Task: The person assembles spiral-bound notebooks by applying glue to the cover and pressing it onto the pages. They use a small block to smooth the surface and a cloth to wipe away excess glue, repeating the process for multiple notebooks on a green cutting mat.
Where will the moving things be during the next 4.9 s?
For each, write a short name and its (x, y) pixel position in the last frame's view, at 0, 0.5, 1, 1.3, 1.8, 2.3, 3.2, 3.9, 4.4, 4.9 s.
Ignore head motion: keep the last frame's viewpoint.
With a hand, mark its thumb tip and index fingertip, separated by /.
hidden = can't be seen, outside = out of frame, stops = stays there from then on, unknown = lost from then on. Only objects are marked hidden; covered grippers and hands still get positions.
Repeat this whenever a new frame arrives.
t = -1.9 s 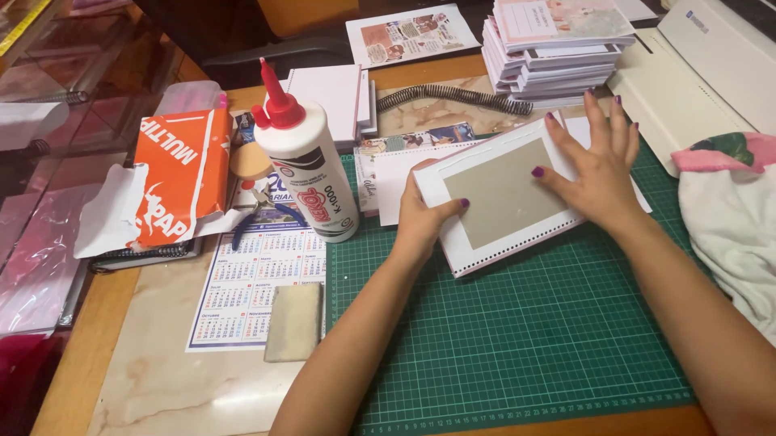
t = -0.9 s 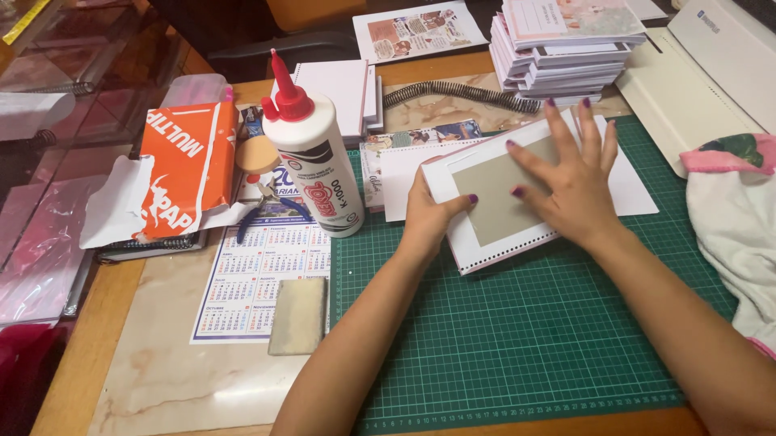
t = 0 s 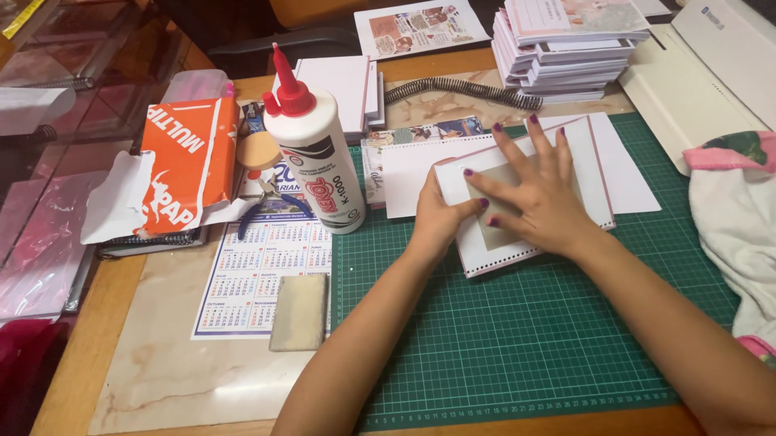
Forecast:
notebook cover board with grey centre: (524, 196) (528, 203) (514, 198) (502, 173) (519, 144) (526, 268) (482, 289) stops
white and pink cloth: (737, 216) (737, 216) (737, 216) (737, 216) (737, 216) (737, 216) (737, 216) (772, 277) outside outside
left hand: (487, 202)/(462, 159) (492, 207)/(469, 165) (480, 201)/(454, 159) (466, 188)/(431, 151) (484, 179)/(432, 142) (378, 145)/(405, 102) (487, 176)/(487, 186) (645, 221)/(656, 209) (669, 221)/(677, 224) (703, 227)/(704, 225)
right hand: (482, 222)/(469, 180) (481, 223)/(467, 176) (503, 247)/(483, 199) (564, 195)/(538, 190) (563, 140)/(586, 113) (499, 248)/(462, 206) (578, 242)/(565, 225) (727, 205)/(737, 176) (711, 252)/(686, 250) (710, 244)/(730, 248)

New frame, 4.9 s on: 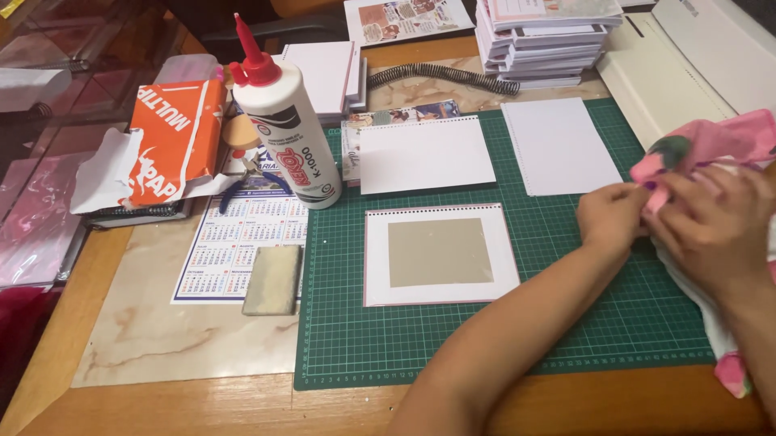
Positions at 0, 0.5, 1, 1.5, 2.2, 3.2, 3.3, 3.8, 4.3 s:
white hole-punched sheet: (426, 155) (426, 155) (428, 141) (473, 145) (448, 238) (448, 238) (448, 240) (437, 245) (437, 247)
white and pink cloth: (715, 206) (601, 173) stops
left hand: (648, 192)/(650, 190) (469, 166)/(475, 149) (415, 175)/(426, 172) (388, 180)/(384, 150) (380, 264)/(375, 220) (383, 257)/(377, 217) (381, 258)/(377, 218) (381, 261)/(375, 219) (380, 265)/(376, 221)
right hand: (645, 202)/(663, 205) (570, 176)/(580, 127) (478, 130)/(491, 124) (543, 165)/(579, 107) (513, 245)/(540, 190) (512, 247)/(540, 193) (512, 247)/(539, 196) (499, 246)/(492, 215) (500, 244)/(492, 215)

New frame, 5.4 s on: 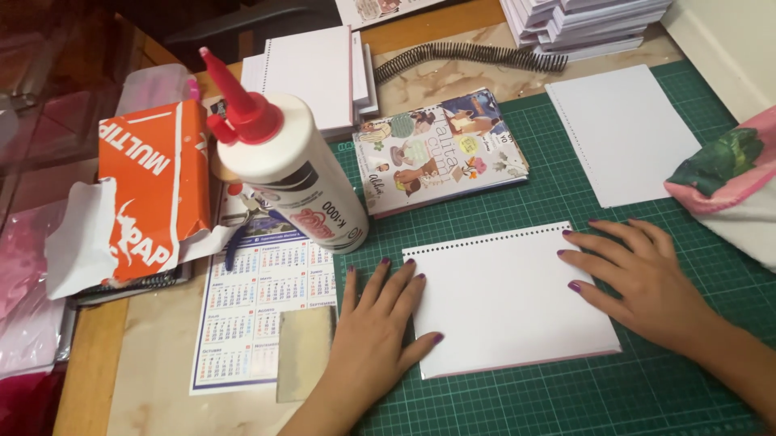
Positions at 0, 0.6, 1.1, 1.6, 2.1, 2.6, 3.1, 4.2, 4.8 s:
small beige smoothing block: (304, 352) (304, 352) (304, 352) (304, 352) (448, 242) (422, 228) (502, 217) (548, 195) (434, 223)
left hand: (440, 336)/(420, 279) (531, 332)/(521, 275) (532, 330)/(524, 272) (530, 316)/(520, 264) (531, 325)/(522, 269) stops
right hand: (577, 288)/(562, 258) (576, 288)/(559, 259) (524, 268)/(516, 242) (327, 363)/(261, 368) (459, 256)/(457, 244) (435, 236)/(428, 221) (512, 232)/(508, 213) (546, 211)/(523, 173) (435, 239)/(422, 213)

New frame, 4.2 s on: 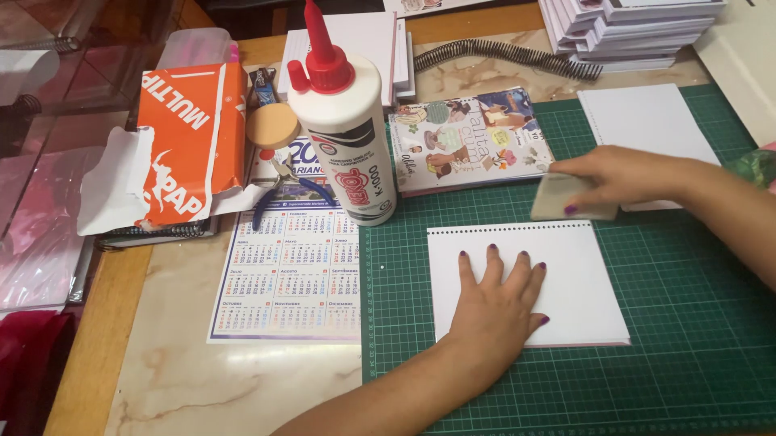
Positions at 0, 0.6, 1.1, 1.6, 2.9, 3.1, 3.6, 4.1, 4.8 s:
small beige smoothing block: (570, 197) (459, 211) (497, 218) (578, 185) (584, 186) (562, 214) (492, 266) (517, 303) (522, 350)
left hand: (545, 318)/(542, 265) (543, 319)/(540, 265) (542, 321)/(539, 266) (544, 321)/(541, 266) (551, 329)/(535, 277) (532, 308)/(516, 261) (471, 314)/(454, 245) stops
right hand: (569, 211)/(549, 174) (460, 225)/(449, 200) (498, 229)/(502, 219) (579, 190)/(564, 170) (590, 170)/(581, 150) (571, 218)/(560, 189) (502, 271)/(483, 257) (517, 318)/(498, 308) (544, 347)/(520, 348)

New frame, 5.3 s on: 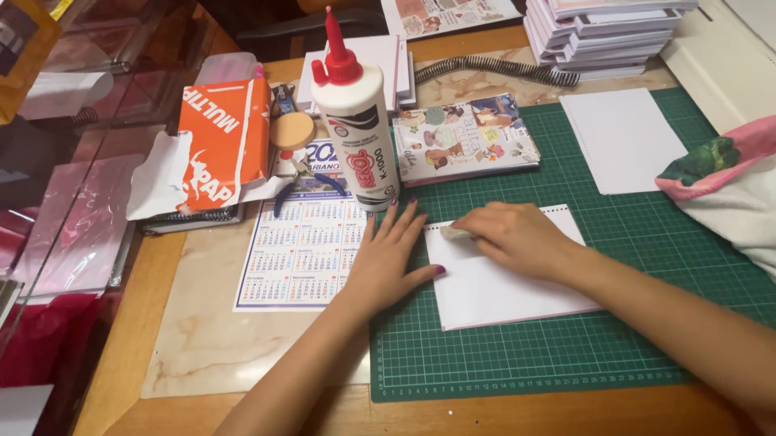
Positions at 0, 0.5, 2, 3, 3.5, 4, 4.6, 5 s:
small beige smoothing block: (461, 233) (444, 238) (454, 248) (451, 244) (465, 238) (486, 251) (532, 300) (567, 210)
left hand: (444, 269)/(422, 218) (440, 279)/(426, 227) (471, 219)/(490, 181) (469, 220)/(488, 185) (469, 220)/(487, 186) (472, 221)/(490, 189) (476, 221)/(499, 191) (528, 221)/(545, 208)
right hand: (474, 236)/(459, 233) (459, 241)/(445, 240) (465, 251)/(456, 246) (464, 249)/(451, 242) (475, 241)/(462, 235) (500, 257)/(487, 247) (552, 307)/(527, 290) (592, 215)/(579, 204)

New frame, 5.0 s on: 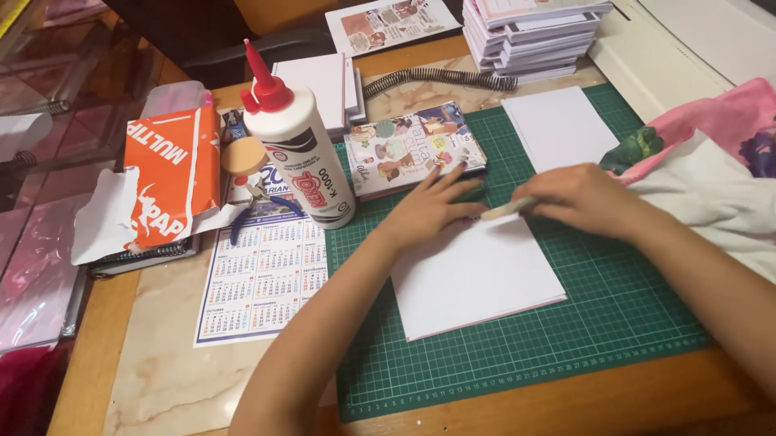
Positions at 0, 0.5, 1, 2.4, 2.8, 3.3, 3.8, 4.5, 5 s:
small beige smoothing block: (507, 210) (477, 237) (500, 280) (498, 288) (453, 301) (456, 311) (503, 298) (487, 308) (525, 294)
left hand: (473, 224)/(489, 209) (470, 228)/(487, 214) (472, 225)/(489, 213) (474, 225)/(492, 213) (470, 232)/(501, 212) (440, 256)/(446, 225) (444, 264)/(446, 226) stops
right hand: (530, 212)/(517, 203) (493, 235)/(479, 232) (523, 278)/(504, 276) (520, 286)/(502, 284) (462, 286)/(443, 297) (461, 297)/(442, 320) (499, 285)/(495, 307) (483, 297)/(466, 325) (521, 285)/(508, 309)

